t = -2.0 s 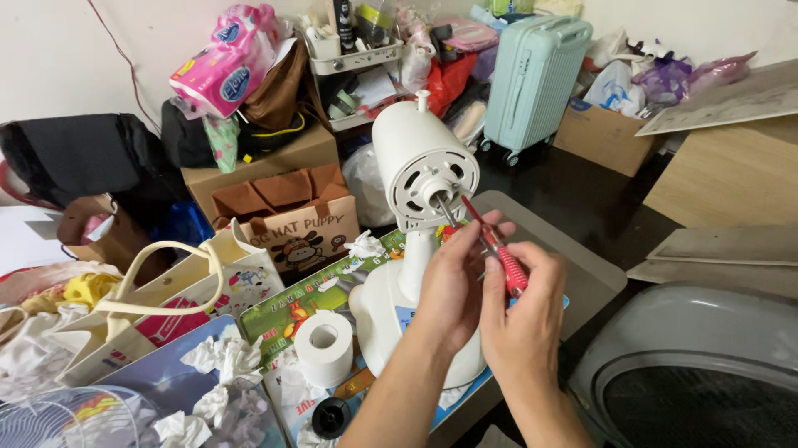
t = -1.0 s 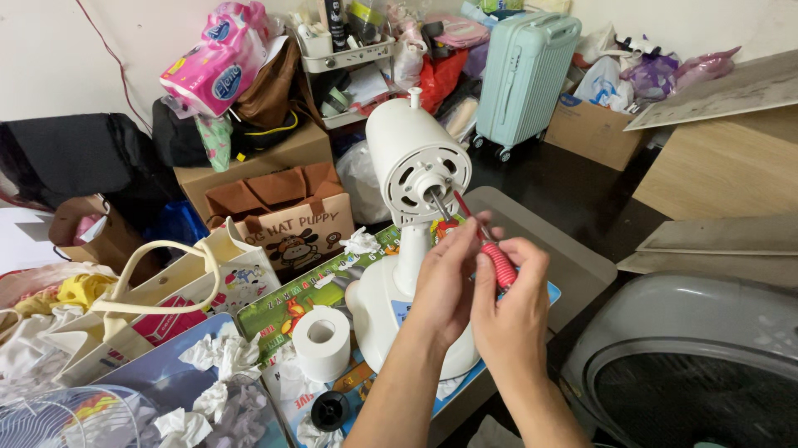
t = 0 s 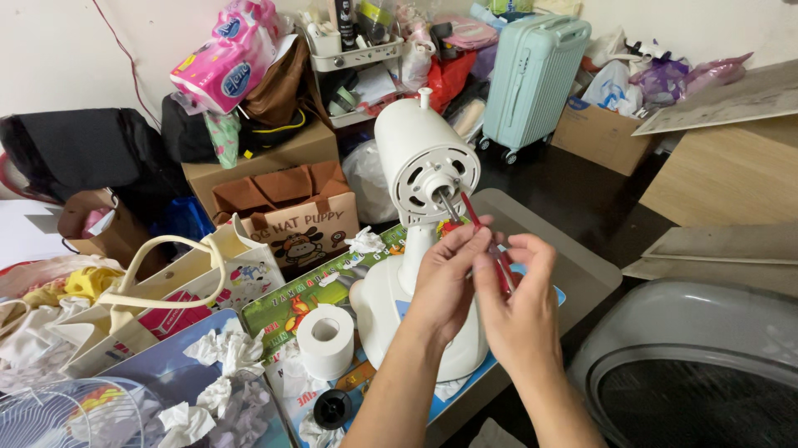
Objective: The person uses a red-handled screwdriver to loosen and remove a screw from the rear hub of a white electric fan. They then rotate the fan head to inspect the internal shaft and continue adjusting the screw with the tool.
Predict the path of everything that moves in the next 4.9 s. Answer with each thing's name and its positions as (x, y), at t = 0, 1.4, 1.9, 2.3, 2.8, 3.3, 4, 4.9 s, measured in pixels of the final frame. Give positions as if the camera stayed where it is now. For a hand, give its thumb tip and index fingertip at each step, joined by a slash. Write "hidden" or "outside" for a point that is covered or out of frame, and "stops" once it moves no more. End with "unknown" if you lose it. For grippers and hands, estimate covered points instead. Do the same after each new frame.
red-handled screwdriver: (490, 245) (489, 245) (485, 243) (485, 246) (492, 243) (475, 265) (397, 350) (405, 323)
left hand: (481, 233)/(491, 221) (480, 224)/(490, 223) (481, 217)/(487, 225) (476, 216)/(483, 222) (451, 222)/(455, 222) (415, 244)/(417, 236) (377, 379)/(369, 374) (379, 351)/(372, 355)
right hand: (482, 260)/(518, 237) (482, 262)/(513, 248) (486, 269)/(501, 257) (485, 263)/(498, 254) (485, 254)/(507, 248) (466, 287)/(492, 280) (399, 373)/(409, 373) (408, 347)/(420, 326)

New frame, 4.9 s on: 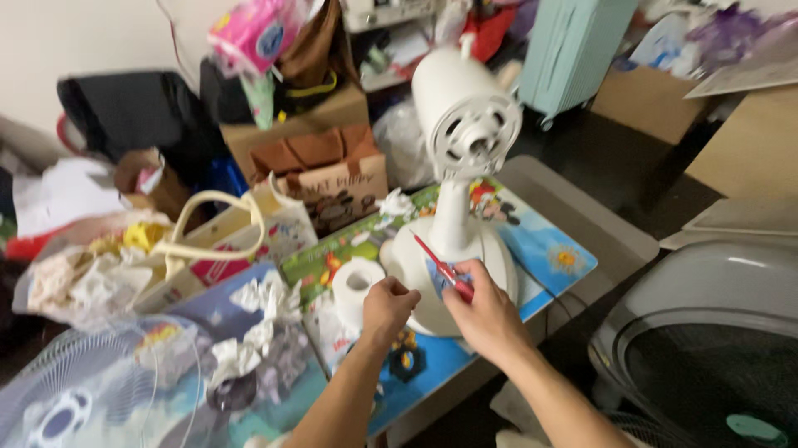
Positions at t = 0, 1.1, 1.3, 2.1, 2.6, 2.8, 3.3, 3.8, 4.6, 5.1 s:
red-handled screwdriver: (444, 269) (526, 228) (527, 226) (514, 207) (518, 202) stops
small metal screw: hidden (484, 174) (487, 172) (487, 155) (488, 145) (487, 145) (482, 147) (483, 147) hidden hidden
left hand: (414, 298)/(406, 302) (472, 178)/(484, 169) (477, 176)/(486, 164) (478, 152)/(481, 149) (480, 148)/(478, 151) (478, 147)/(471, 153) (473, 151)/(473, 147) stops
right hand: (447, 290)/(458, 273) (530, 249)/(544, 236) (529, 247)/(542, 235) (508, 222)/(520, 214) (513, 219)/(526, 211) (511, 216)/(524, 209) stops

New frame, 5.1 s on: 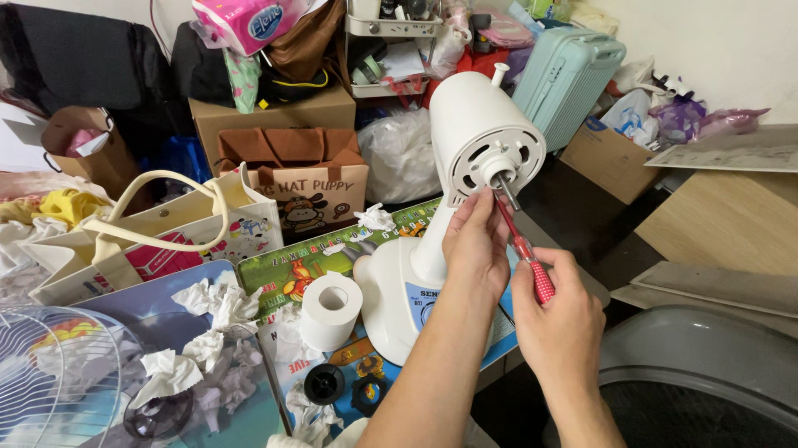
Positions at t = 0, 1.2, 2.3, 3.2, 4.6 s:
left hand: (485, 192)/(483, 191) (487, 193)/(483, 191) (489, 198)/(487, 189) (495, 200)/(508, 210) (494, 198)/(505, 202)
right hand: (521, 265)/(533, 257) (521, 267)/(532, 260) (523, 263)/(532, 258) (520, 264)/(536, 256) (545, 261)/(530, 252)

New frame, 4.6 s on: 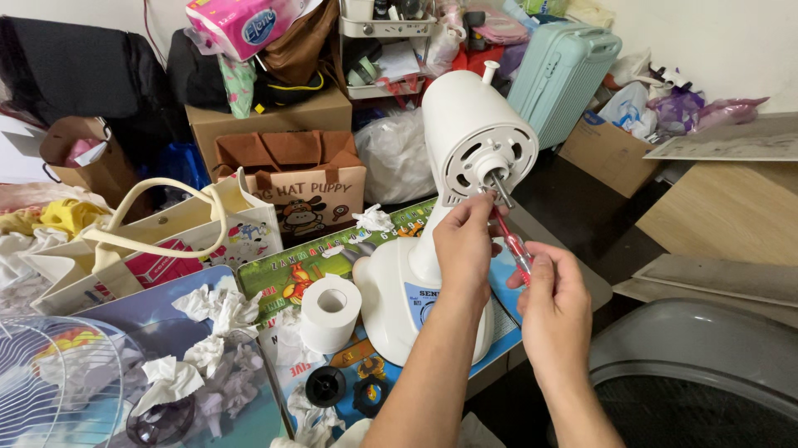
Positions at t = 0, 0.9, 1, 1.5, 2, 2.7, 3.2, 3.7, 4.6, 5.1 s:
left hand: (488, 196)/(498, 199) (477, 190)/(492, 199) (476, 187)/(491, 201) (483, 189)/(486, 188) (482, 190)/(479, 187) (495, 195)/(512, 217) (491, 195)/(502, 203) (490, 199)/(492, 194) (490, 193)/(488, 190) (480, 189)/(494, 196)
right hand: (539, 257)/(525, 249) (518, 261)/(530, 253) (517, 260)/(529, 252) (517, 263)/(529, 255) (515, 261)/(527, 253) (523, 257)/(522, 254) (521, 258)/(528, 256) (508, 265)/(528, 259) (508, 265)/(520, 254) (516, 262)/(535, 239)

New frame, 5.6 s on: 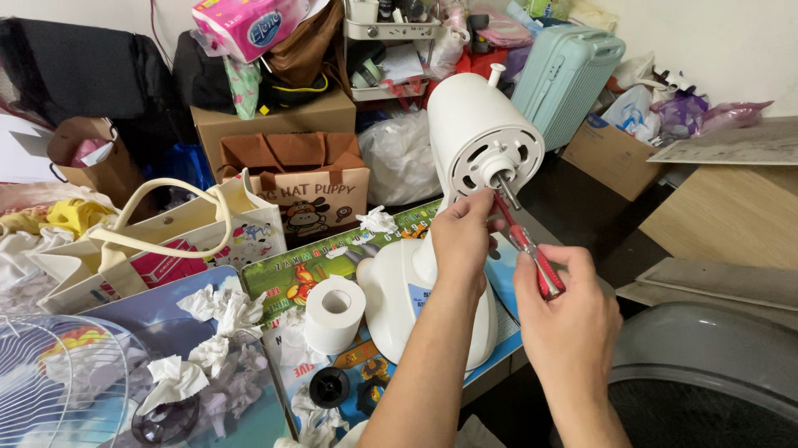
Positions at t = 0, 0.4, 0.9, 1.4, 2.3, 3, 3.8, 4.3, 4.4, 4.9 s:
red-handled screwdriver: (527, 244) (524, 242) (528, 241) (523, 245) (520, 251) (515, 254) (513, 251) (506, 254) (505, 251) (513, 248)
left hand: (487, 190)/(501, 199) (489, 195)/(501, 196) (497, 193)/(499, 192) (496, 195)/(491, 193) (499, 198)/(489, 196) (500, 200)/(484, 192) (500, 201)/(482, 190) (501, 199)/(484, 189) (502, 198)/(485, 187) (489, 197)/(490, 189)
right hand: (523, 257)/(544, 258) (516, 262)/(548, 247) (525, 259)/(555, 247) (517, 266)/(546, 251) (513, 275)/(537, 269) (508, 275)/(527, 265) (520, 265)/(521, 267) (508, 273)/(510, 275) (509, 267)/(511, 263) (507, 268)/(525, 267)

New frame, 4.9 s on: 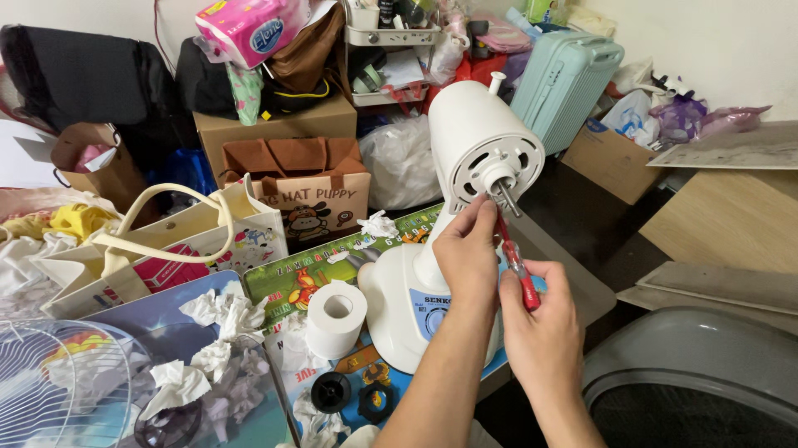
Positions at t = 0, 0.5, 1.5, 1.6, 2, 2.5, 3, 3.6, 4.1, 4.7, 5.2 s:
right hand: (507, 274)/(525, 273) (519, 268)/(541, 256) (530, 265)/(537, 263) (530, 265)/(537, 263) (525, 265)/(537, 257) (529, 263)/(535, 257) (513, 271)/(531, 268) (502, 279)/(526, 268) (509, 275)/(525, 271) (511, 276)/(535, 265) (506, 283)/(541, 266)

